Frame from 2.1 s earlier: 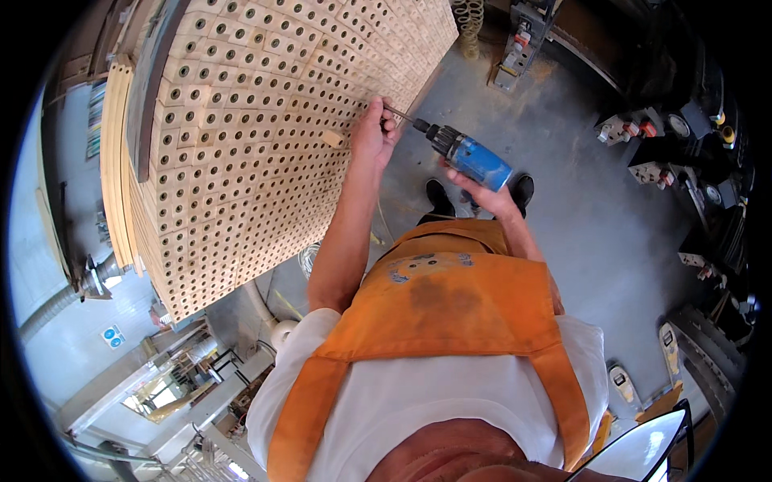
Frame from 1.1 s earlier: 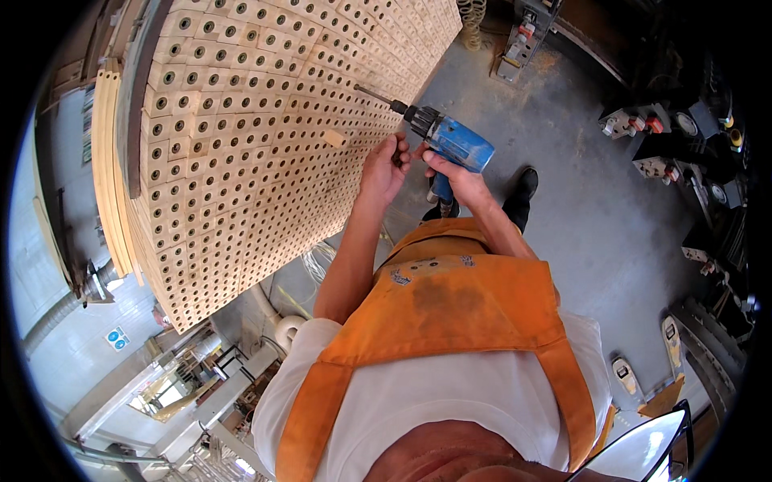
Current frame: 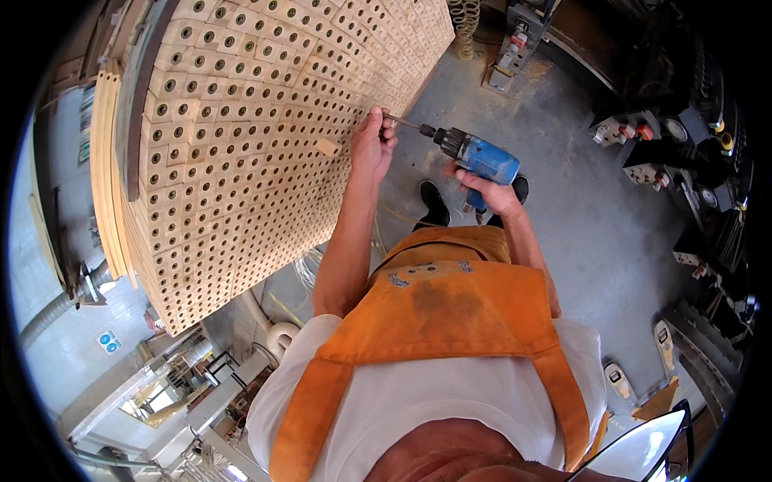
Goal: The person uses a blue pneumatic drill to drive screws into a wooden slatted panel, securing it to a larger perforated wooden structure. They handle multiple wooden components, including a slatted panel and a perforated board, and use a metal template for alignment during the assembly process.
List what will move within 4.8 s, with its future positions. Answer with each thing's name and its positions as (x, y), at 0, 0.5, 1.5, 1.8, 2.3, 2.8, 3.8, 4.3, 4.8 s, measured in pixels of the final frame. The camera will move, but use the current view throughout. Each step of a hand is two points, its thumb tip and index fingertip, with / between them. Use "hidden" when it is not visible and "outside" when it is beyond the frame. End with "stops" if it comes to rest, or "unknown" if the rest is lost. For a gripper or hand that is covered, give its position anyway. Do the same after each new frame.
blue pneumatic drill: (482, 159) (464, 155) (461, 152) (488, 151) (455, 138) (452, 137) (457, 138) (452, 138) (477, 143)
handful of metal screw inserts: (384, 131) (378, 122) (381, 145) (378, 130) (381, 137) (384, 144) (360, 111) (370, 141) (359, 118)
left hand: (373, 109)/(384, 114) (363, 103)/(378, 99) (369, 125)/(380, 122) (370, 104)/(382, 109) (371, 105)/(380, 98) (381, 125)/(393, 121) (354, 89)/(363, 86) (364, 119)/(376, 123) (354, 97)/(365, 96)
right hand: (459, 174)/(455, 165) (442, 165)/(438, 158) (437, 162)/(433, 154) (463, 167)/(458, 157) (429, 151)/(426, 141) (426, 149)/(423, 139) (429, 151)/(425, 141) (422, 151)/(419, 140) (450, 158)/(444, 147)

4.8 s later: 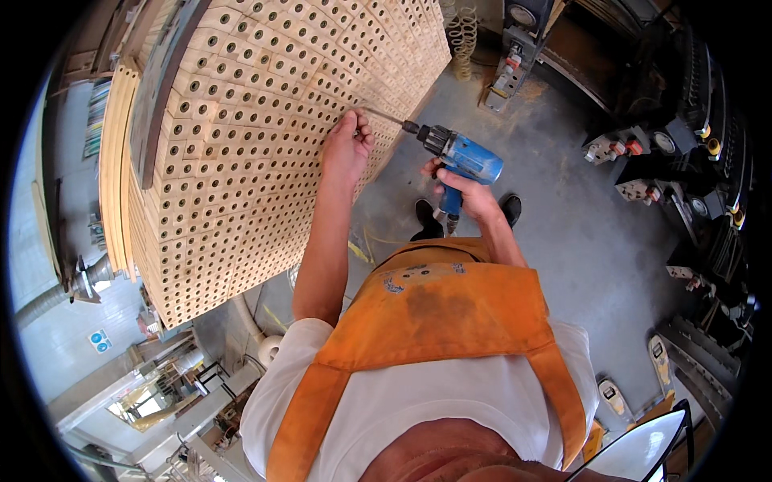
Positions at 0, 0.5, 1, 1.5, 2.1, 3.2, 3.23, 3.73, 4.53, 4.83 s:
blue pneumatic drill: (466, 158) (458, 152) (449, 142) (450, 139) (468, 154) (462, 152) (460, 151) (441, 153) (450, 143) (477, 162)
handful of metal screw inserts: (358, 133) (368, 112) hidden hidden hidden hidden hidden hidden hidden hidden
yellowish air hose: hidden hidden (424, 231) (431, 229) hidden hidden hidden (418, 229) (422, 238) (417, 246)
left hand: (354, 112)/(365, 112) (362, 92)/(374, 92) (373, 122)/(386, 129) (373, 116)/(382, 112) (373, 98)/(380, 101) (404, 209)/(411, 209) (404, 212)/(411, 212) (401, 227)/(406, 226) (393, 240)/(397, 240) (389, 249)/(393, 251)
right hand: (440, 171)/(436, 161) (429, 162)/(426, 151) (420, 154)/(419, 146) (423, 151)/(422, 143) (442, 166)/(440, 156) (434, 161)/(430, 151) (433, 161)/(429, 152) (415, 166)/(413, 155) (424, 157)/(422, 142) (455, 170)/(454, 149)

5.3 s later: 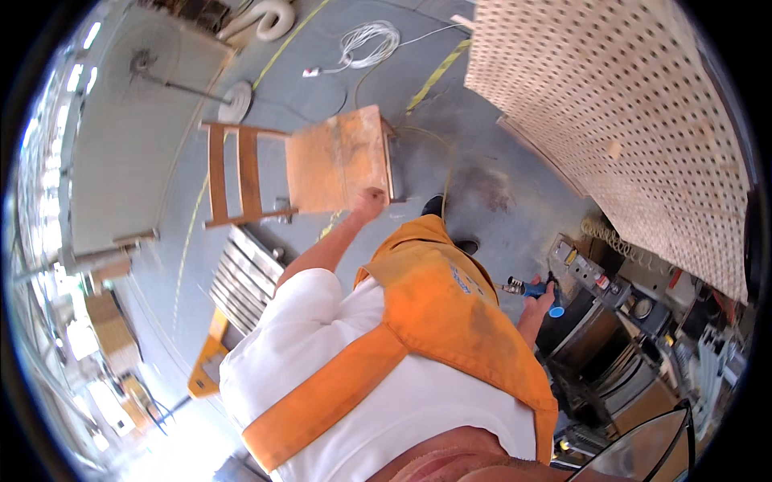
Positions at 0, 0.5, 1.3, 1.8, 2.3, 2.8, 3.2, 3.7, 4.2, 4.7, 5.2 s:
blue pneumatic drill: (545, 295) (531, 305) (478, 268) (353, 312) (325, 300) (329, 286) (391, 289) (427, 341) (443, 373) (487, 372) (565, 372)
wooden chair: (311, 166) (299, 170) (305, 169) (305, 169) (305, 169) (305, 169) (305, 169) (307, 168) (314, 165) (340, 195) (367, 246)
clear plastic bag of screw inserts: (283, 207) (283, 207) (283, 207) (283, 207) (284, 216) (312, 279) (356, 293) (418, 311) (424, 346) (466, 337) (542, 343)
yellowish air hose: (446, 169) (427, 192) hidden hidden hidden hidden hidden (368, 282) (376, 298) (421, 319) (456, 364)
left hand: (382, 195)/(383, 193) (269, 215)/(264, 214) (274, 266)/(274, 266) (272, 222)/(265, 212) (278, 231)/(280, 228) (299, 288)/(301, 287) (363, 321)/(372, 313) (268, 216)/(267, 197) (280, 218)/(283, 214) (322, 257)/(324, 250) (345, 305)/(344, 296)
right hand: (552, 280)/(545, 277) (528, 287)/(517, 283) (467, 267)/(469, 268) (347, 315)/(358, 308) (319, 304)/(332, 299) (313, 275)/(319, 283) (374, 297)/(380, 295) (411, 337)/(411, 335) (429, 369)/(428, 369) (473, 369)/(473, 373) (553, 367)/(551, 367)

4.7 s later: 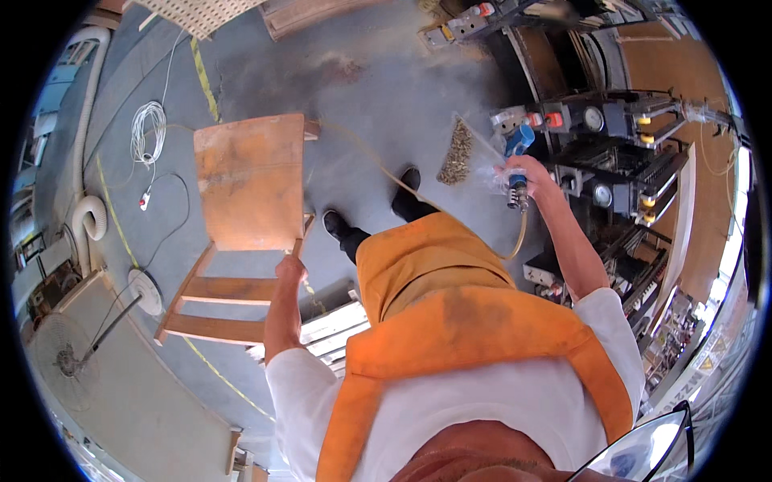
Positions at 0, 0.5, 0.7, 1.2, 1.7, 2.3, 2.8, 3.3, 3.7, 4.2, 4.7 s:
blue pneumatic drill: (519, 149) (562, 73) (557, 54) (553, 56) (487, 79) (502, 78) (473, 63) (457, 64) (431, 41) (431, 44) (411, 70)
wooden chair: (247, 219) (315, 221) (310, 209) (295, 173) (290, 135) hidden hidden hidden hidden hidden (369, 112)
clear plastic bag of screw inserts: (464, 154) (516, 83) (511, 56) (508, 61) (448, 89) (465, 82) (421, 63) (391, 78) (377, 61) (389, 64) (369, 83)
yellowish air hose: (416, 193) (492, 182) (499, 153) (529, 123) (455, 131) (399, 139) (395, 128) (371, 152) (369, 141) (374, 123) (383, 99)
left hand: (300, 273)/(295, 267) (366, 277)/(356, 273) (353, 210)/(342, 206) (309, 154)/(307, 135) (322, 147)/(316, 140) (302, 88)/(295, 91) (438, 80)/(460, 62) (376, 54)/(386, 61) (355, 36)/(359, 24) (386, 65)/(387, 62) (363, 80)/(362, 79)
right hand: (507, 164)/(511, 167) (550, 82)/(548, 85) (547, 58)/(544, 61) (536, 65)/(540, 68) (474, 84)/(475, 87) (485, 80)/(484, 80) (451, 63)/(449, 65) (432, 68)/(430, 66) (409, 50)/(407, 53) (410, 53)/(412, 55) (396, 69)/(398, 70)

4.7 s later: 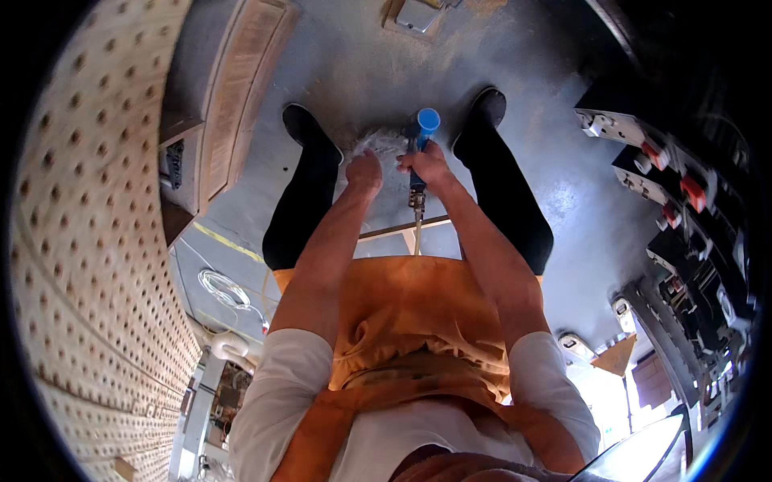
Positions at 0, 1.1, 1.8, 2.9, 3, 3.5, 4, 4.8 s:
blue pneumatic drill: (423, 136) (515, 139) (509, 131) (489, 376) (485, 345) (523, 319) (520, 295) (514, 276)
clear plastic bag of screw inserts: (381, 146) (398, 151) stops
handful of metal screw inserts: hidden hidden hidden (368, 365) (398, 365) (392, 357) (389, 335) (385, 327)
yellowish air hose: (417, 239) (493, 262) (479, 281) (283, 432) (295, 424) (308, 381) (273, 349) (270, 339)
left hand: (371, 169)/(369, 164) (409, 164)/(401, 158) (378, 187)/(371, 192) (377, 354)/(390, 358) (410, 355)/(415, 357) (403, 342)/(410, 343) (401, 317)/(406, 321) (399, 313)/(404, 321)
right hand: (402, 158)/(405, 150) (501, 173)/(494, 144) (493, 159)/(487, 140) (432, 392)/(431, 349) (438, 361)/(436, 326) (490, 325)/(496, 293) (490, 302)/(494, 263) (488, 281)/(486, 247)

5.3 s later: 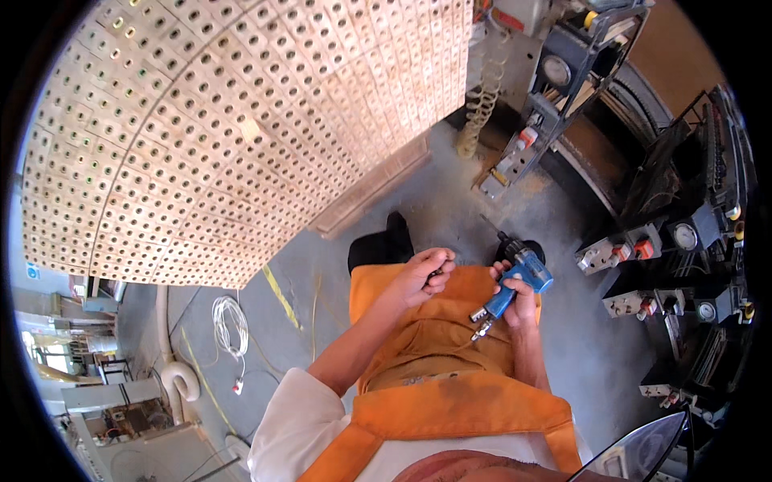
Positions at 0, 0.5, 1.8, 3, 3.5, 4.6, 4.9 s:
blue pneumatic drill: (525, 270) (539, 229) (502, 165) (461, 127) (458, 127) (501, 164) (484, 119)
handful of metal screw inserts: (434, 274) (419, 207) (391, 105) (396, 212) (389, 196) (379, 103) (369, 86)
yellowish air hose: (315, 313) hidden hidden (435, 267) (440, 265) (444, 246) (446, 241)
left hand: (441, 252)/(450, 259) (420, 181)/(433, 191) (378, 71)/(402, 70) (399, 188)/(417, 183) (389, 166)/(401, 164) (369, 67)/(386, 69) (356, 54)/(378, 52)
right hand: (507, 282)/(506, 262) (506, 246)/(502, 210) (468, 172)/(463, 157) (427, 144)/(425, 137) (423, 143)/(423, 128) (465, 177)/(463, 154) (442, 134)/(436, 122)

